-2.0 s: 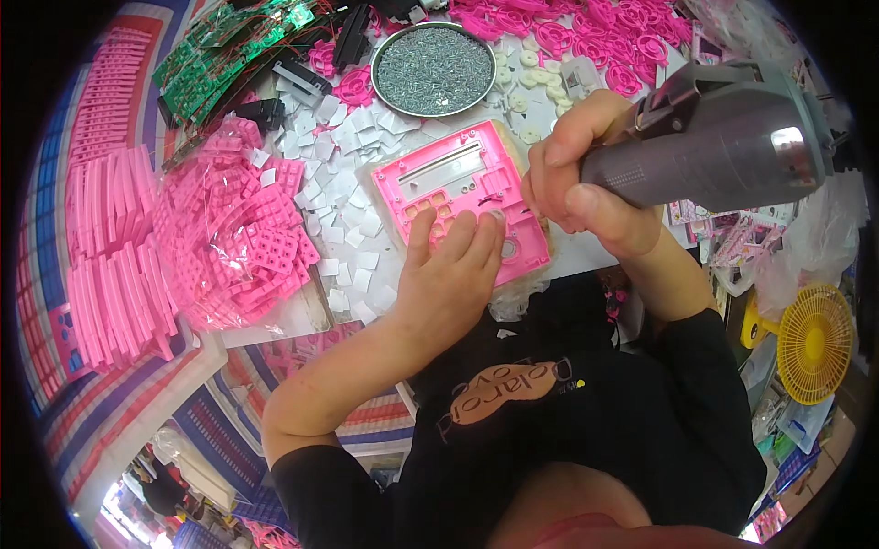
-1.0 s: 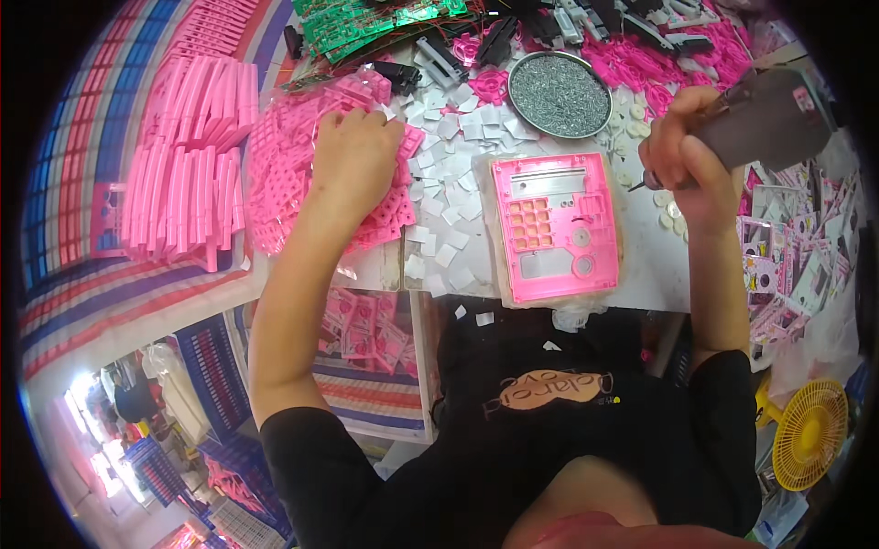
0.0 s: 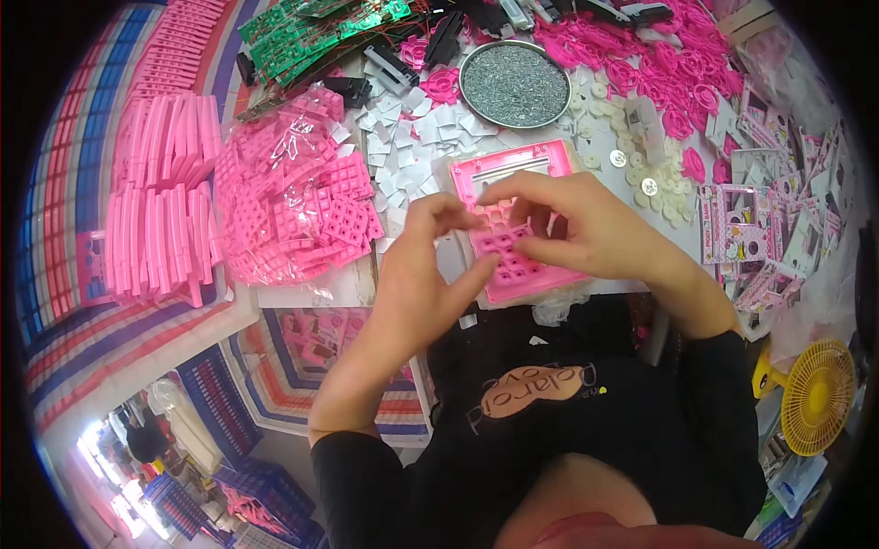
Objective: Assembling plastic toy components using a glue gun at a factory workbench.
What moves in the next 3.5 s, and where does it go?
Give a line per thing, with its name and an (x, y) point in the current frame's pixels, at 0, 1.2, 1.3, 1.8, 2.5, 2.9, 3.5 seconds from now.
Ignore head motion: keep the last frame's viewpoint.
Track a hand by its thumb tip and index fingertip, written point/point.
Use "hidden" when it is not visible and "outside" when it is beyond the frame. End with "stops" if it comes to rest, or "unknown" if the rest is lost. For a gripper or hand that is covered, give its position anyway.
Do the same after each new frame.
pink keypad button grid: (505, 253) hidden hidden hidden (497, 227) stops
brown-backed circuit board with wires: hidden (277, 14) (278, 15) (202, 59) (426, 203) (384, 209) (382, 213)
left hand: (487, 253)/(463, 209) (276, 31)/(257, 50) (278, 28)/(259, 45) (195, 53)/(197, 46) (402, 262)/(328, 222) (366, 229)/(375, 193) (362, 225)/(375, 194)
right hand: (519, 245)/(487, 202) (514, 310)/(482, 226) (515, 310)/(482, 227) (515, 308)/(477, 235) (450, 153)/(445, 144) (495, 147)/(489, 145) (440, 172)/(408, 182)

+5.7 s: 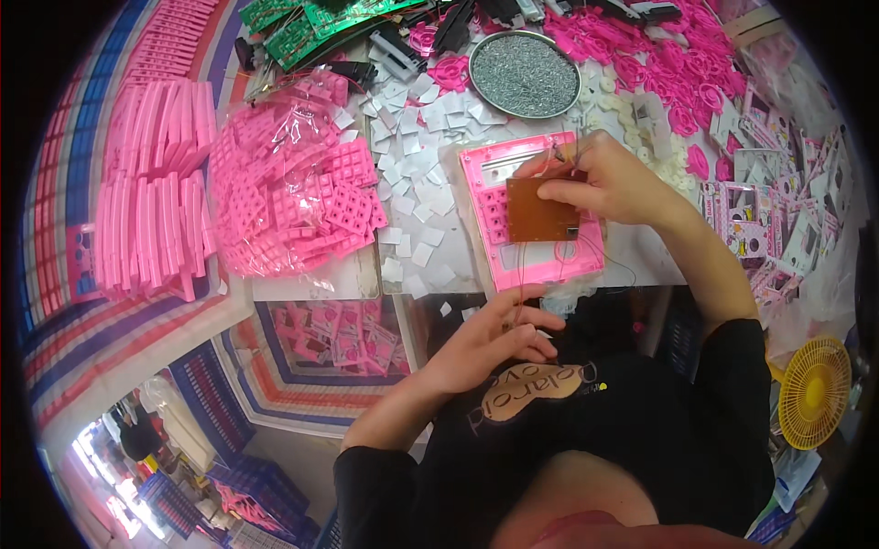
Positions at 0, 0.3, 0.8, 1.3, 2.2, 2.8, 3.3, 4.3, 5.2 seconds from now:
grey electric screwdriver: hidden hidden hidden hidden hidden hidden (670, 92) (635, 153) (768, 129)
brown-backed circuit board with wires: (543, 209) (515, 215) (514, 213) (509, 203) (508, 209) stops
left hand: (529, 327)/(541, 290) (485, 327)/(476, 295) (486, 252)/(483, 233) (510, 276)/(514, 237) (520, 36)/(511, 36) (510, 236)/(503, 241) (514, 235)/(512, 230) (530, 263)/(527, 233) (554, 87)/(545, 86)
right hand: (546, 196)/(530, 186) (515, 198)/(494, 182) (513, 202)/(493, 178) (534, 268)/(520, 218) (535, 264)/(521, 223) (689, 149)/(664, 124) (564, 196)/(526, 105) (523, 180)/(531, 162) (693, 133)/(670, 67)

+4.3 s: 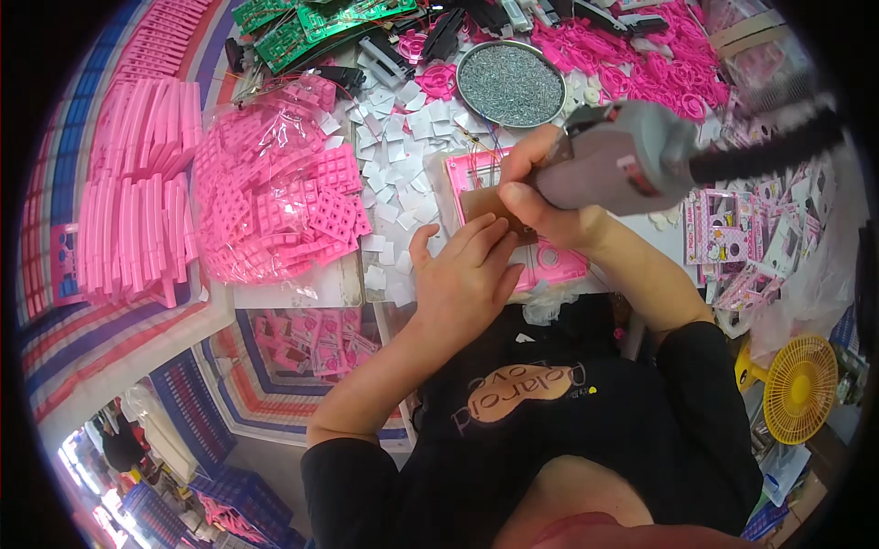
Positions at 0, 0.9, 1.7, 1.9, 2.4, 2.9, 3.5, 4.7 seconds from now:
grey electric screwdriver: (618, 162) (749, 137) (715, 125) (687, 148) (612, 218) (663, 173) (563, 138) hidden
left hand: (512, 270)/(510, 241) (539, 97)/(530, 96) (496, 86)/(490, 80) (488, 78)/(485, 79) (482, 146)/(470, 155) (496, 249)/(492, 242) (504, 290)/(497, 286) (498, 247)/(496, 239)
right hand: (507, 189)/(515, 171) (677, 142)/(657, 79) (634, 140)/(615, 86) (585, 188)/(573, 138) (504, 259)/(512, 231) (550, 240)/(528, 185) (452, 201)/(460, 183) (516, 236)/(511, 226)

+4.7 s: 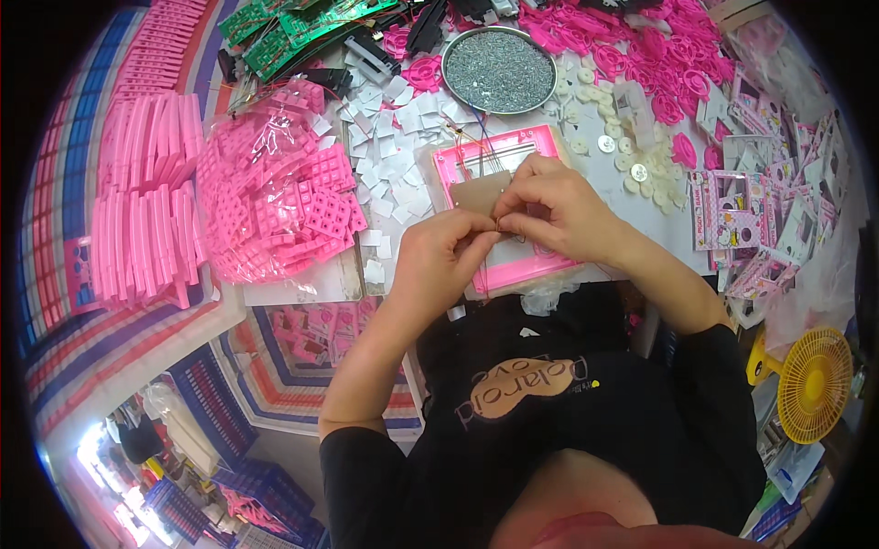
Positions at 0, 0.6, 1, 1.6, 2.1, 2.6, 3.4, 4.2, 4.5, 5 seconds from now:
left hand: (493, 238)/(490, 229) (482, 241)/(478, 237) (496, 238)/(492, 231) (489, 238)/(488, 233) (498, 244)/(496, 244) (489, 235)/(485, 232) (484, 252)/(490, 232) (409, 224)/(425, 199) (457, 217)/(461, 194) (504, 268)/(504, 238)
right hand: (510, 225)/(504, 215) (515, 228)/(512, 208) (511, 228)/(508, 215) (515, 233)/(515, 222) (524, 244)/(516, 227) (516, 252)/(513, 240) (517, 273)/(499, 258) (509, 271)/(494, 248) (506, 289)/(481, 258) (533, 276)/(524, 251)

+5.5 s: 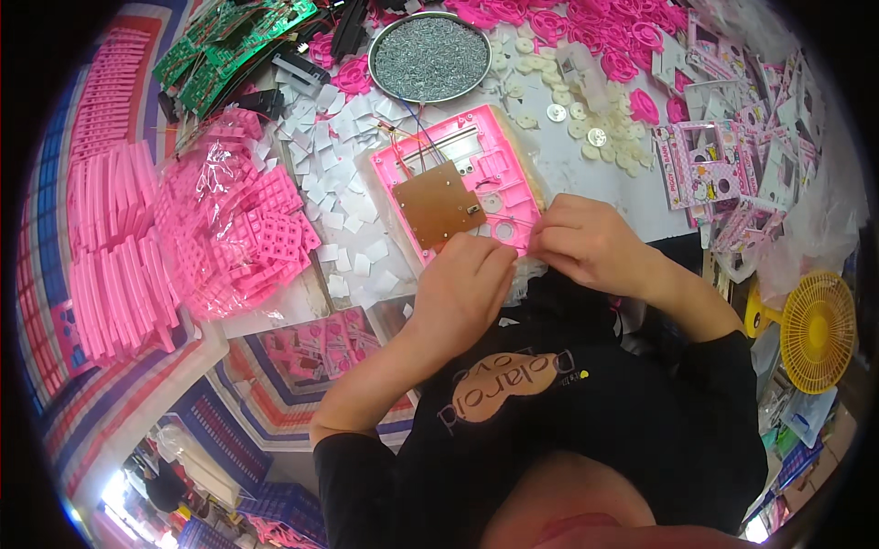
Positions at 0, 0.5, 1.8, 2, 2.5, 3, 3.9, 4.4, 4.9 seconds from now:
pink plastic toy casing: (460, 192) (455, 194) (460, 193) (460, 192) (464, 197) (463, 206) (467, 213) stops
left hand: (505, 268)/(511, 250) (499, 269)/(505, 257) (488, 279)/(526, 250) (486, 278)/(524, 250) (500, 284)/(537, 245) (490, 284)/(523, 252) (404, 169)/(390, 161) (421, 158)/(417, 150) (444, 166)/(436, 160)
right hand: (541, 254)/(540, 245) (544, 258)/(539, 250) (547, 249)/(537, 240) (554, 242)/(547, 231) (550, 239)/(554, 230) (453, 168)/(464, 152) (450, 166)/(455, 160) (455, 161)/(458, 154) (461, 160)/(468, 153)

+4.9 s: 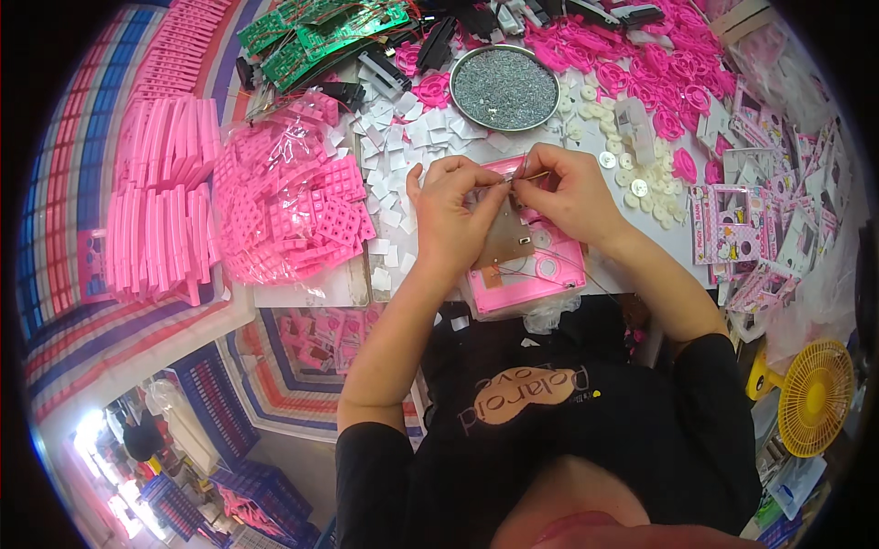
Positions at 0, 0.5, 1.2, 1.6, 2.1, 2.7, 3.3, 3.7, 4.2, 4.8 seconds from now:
left hand: (503, 189)/(497, 182) (489, 169)/(478, 168) (492, 184)/(489, 180) (508, 199)/(506, 195) (512, 205)/(507, 198) (507, 186)/(500, 183) (506, 193)/(500, 187) (506, 187)/(514, 171) (458, 178)/(450, 172) (489, 212)/(485, 204)
right hand: (519, 187)/(525, 182) (512, 252)/(496, 247) (528, 186)/(526, 173) (538, 237)/(540, 228) (541, 228)/(546, 217) (531, 204)/(528, 188) (543, 219)/(526, 204) (538, 220)/(519, 199) (539, 220)/(525, 198) (506, 197)/(507, 189)

